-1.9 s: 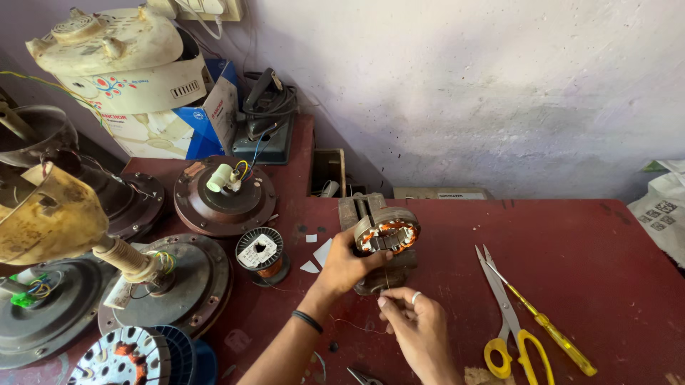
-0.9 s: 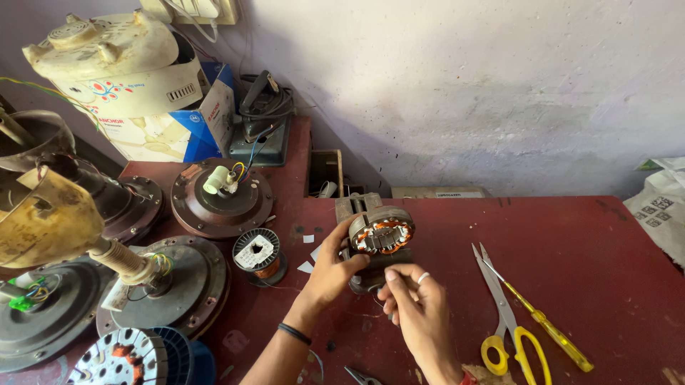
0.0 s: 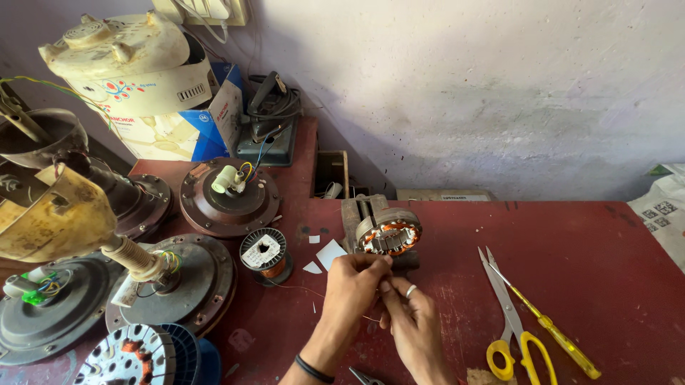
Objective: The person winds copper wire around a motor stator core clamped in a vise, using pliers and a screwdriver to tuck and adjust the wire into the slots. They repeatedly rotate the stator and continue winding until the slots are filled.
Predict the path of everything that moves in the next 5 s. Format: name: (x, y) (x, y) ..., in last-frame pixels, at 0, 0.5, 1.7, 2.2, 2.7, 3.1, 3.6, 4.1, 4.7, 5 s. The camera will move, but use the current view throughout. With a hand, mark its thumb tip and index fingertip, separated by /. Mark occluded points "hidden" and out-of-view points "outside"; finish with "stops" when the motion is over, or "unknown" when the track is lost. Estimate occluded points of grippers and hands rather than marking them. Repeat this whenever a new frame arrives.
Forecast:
folded white insulation paper strip: hidden hidden (407, 265) (420, 275) (422, 269) (416, 269) (427, 276) (431, 246) (422, 247) (421, 247)
loose thin copper wire: (376, 296) (381, 302) (380, 317) stops
left hand: (388, 257)/(393, 272) (377, 270)/(360, 269) (389, 263)/(384, 234) (385, 265)/(382, 239) (387, 255)/(381, 236) (384, 257)/(380, 234) (382, 260)/(381, 235) (380, 266)/(382, 240) stops
right hand: (385, 286)/(374, 285) (412, 309)/(408, 297) (408, 278)/(410, 269) (421, 283)/(426, 274) (424, 275)/(425, 268) (417, 275)/(419, 268) (425, 281)/(431, 274) (430, 253)/(434, 250) (421, 252)/(425, 250) (420, 252)/(425, 248)

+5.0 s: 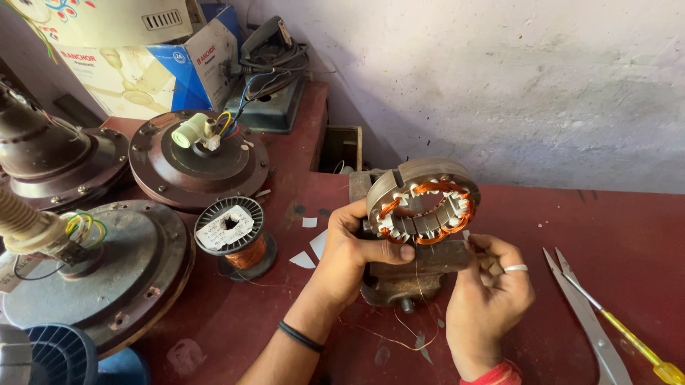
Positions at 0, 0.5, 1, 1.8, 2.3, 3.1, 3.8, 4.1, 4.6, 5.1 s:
folded white insulation paper strip: (467, 237) (458, 244) (419, 243) (420, 243) (418, 239) (413, 241) (415, 239) stops
left hand: (410, 257)/(412, 215) (405, 258)/(409, 217) (409, 258)/(411, 221) (410, 259)/(412, 222) (408, 254)/(412, 218) (406, 254)/(409, 218) (407, 254)/(410, 215) (400, 252)/(402, 206) (407, 239)/(414, 199) (414, 236)/(412, 204)
right hand: (466, 245)/(473, 239) (455, 261)/(467, 251) (423, 250)/(426, 246) (423, 250)/(426, 244) (413, 249)/(427, 241) (415, 249)/(423, 236) (412, 240)/(421, 239) (417, 252)/(419, 246) (424, 254)/(421, 247) (415, 262)/(420, 258)

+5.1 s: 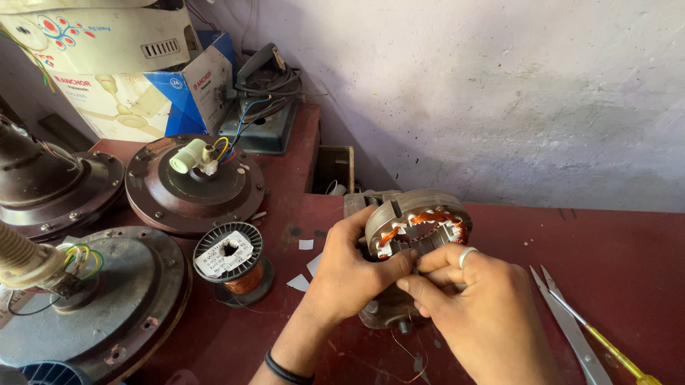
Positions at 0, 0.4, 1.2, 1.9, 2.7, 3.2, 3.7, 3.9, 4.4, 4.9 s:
folded white insulation paper strip: (416, 260) (418, 261) (438, 269) (428, 271) (502, 230) (475, 239) (489, 235) (509, 238) (401, 268) (403, 261)
left hand: (412, 259)/(409, 227) (409, 258)/(408, 230) (421, 272)/(415, 232) (417, 272)/(416, 237) (425, 253)/(414, 219) (369, 234)/(377, 257) (353, 220)/(389, 226) (392, 247)/(406, 226) (396, 265)/(403, 224) (399, 259)/(404, 229)
right hand: (413, 284)/(417, 279) (420, 276)/(426, 274) (449, 286)/(445, 268) (435, 286)/(437, 275) (501, 232)/(497, 232) (471, 245)/(464, 239) (479, 237)/(481, 244) (493, 250)/(493, 261) (396, 280)/(406, 290) (396, 273)/(410, 267)

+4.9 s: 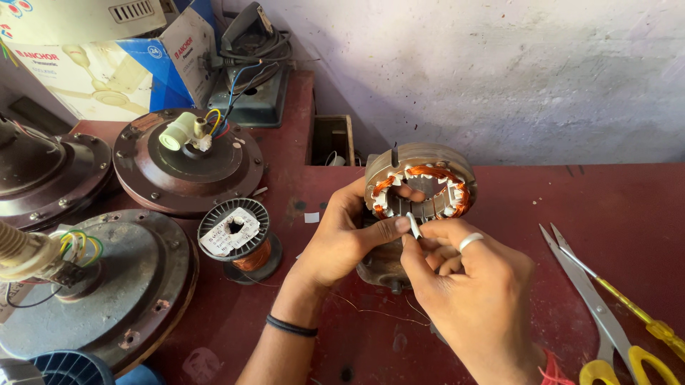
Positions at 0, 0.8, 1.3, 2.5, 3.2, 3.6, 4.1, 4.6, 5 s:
left hand: (408, 223)/(412, 193) (409, 223)/(413, 192) (407, 222)/(408, 196) (403, 216)/(417, 179) (407, 217)/(413, 169) (406, 218)/(406, 171) stops
right hand: (407, 236)/(420, 230) (408, 234)/(426, 240) (409, 235)/(422, 240) (409, 230)/(419, 233) (403, 227)/(416, 242) (403, 232)/(416, 244) (400, 232)/(419, 222) (408, 234)/(415, 218) (414, 229)/(423, 220)

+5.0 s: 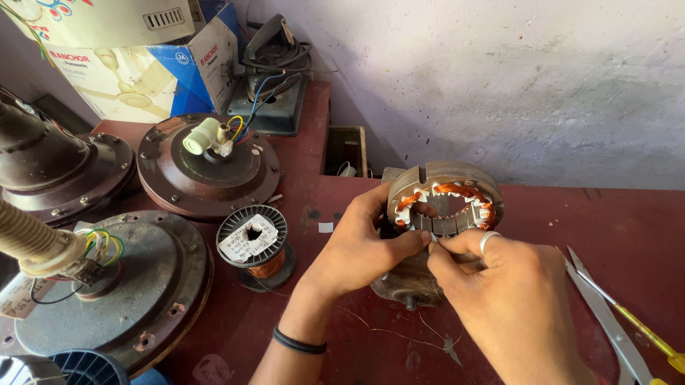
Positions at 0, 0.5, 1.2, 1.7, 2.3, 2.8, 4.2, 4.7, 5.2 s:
left hand: (428, 239)/(430, 192) (430, 243)/(429, 194) (427, 242)/(431, 191) (441, 256)/(439, 199) (442, 254)/(438, 195) (445, 251)/(441, 189) (424, 203)/(443, 190) (448, 252)/(441, 198) (454, 250)/(445, 194)
right hand: (437, 249)/(446, 240) (434, 257)/(440, 242) (436, 264)/(443, 242) (463, 262)/(464, 247) (454, 260)/(449, 199) (461, 253)/(446, 205) (465, 253)/(450, 217) (472, 253)/(449, 216) (470, 247)/(453, 223)

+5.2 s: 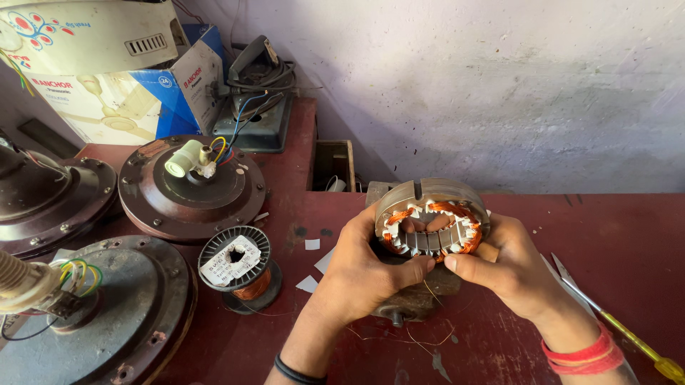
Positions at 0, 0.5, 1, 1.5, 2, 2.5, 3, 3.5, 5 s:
copper-wound motor stator: (432, 219) (432, 219) (432, 220) (432, 221) (432, 222) (431, 220) (433, 220) (429, 221) (426, 244)
left hand: (434, 266)/(424, 209) (433, 265)/(423, 207) (434, 267)/(421, 203) (433, 266)/(422, 205) (431, 268)/(422, 207) (432, 265)/(423, 207) (429, 271)/(421, 203) (428, 271)/(421, 209) (324, 259)/(322, 218)
right hand: (453, 260)/(436, 236) (449, 270)/(433, 231) (448, 269)/(434, 232) (448, 269)/(432, 231) (448, 270)/(434, 233) (447, 269)/(433, 230) (448, 268)/(433, 231) (447, 268)/(430, 226) (466, 253)/(466, 250)

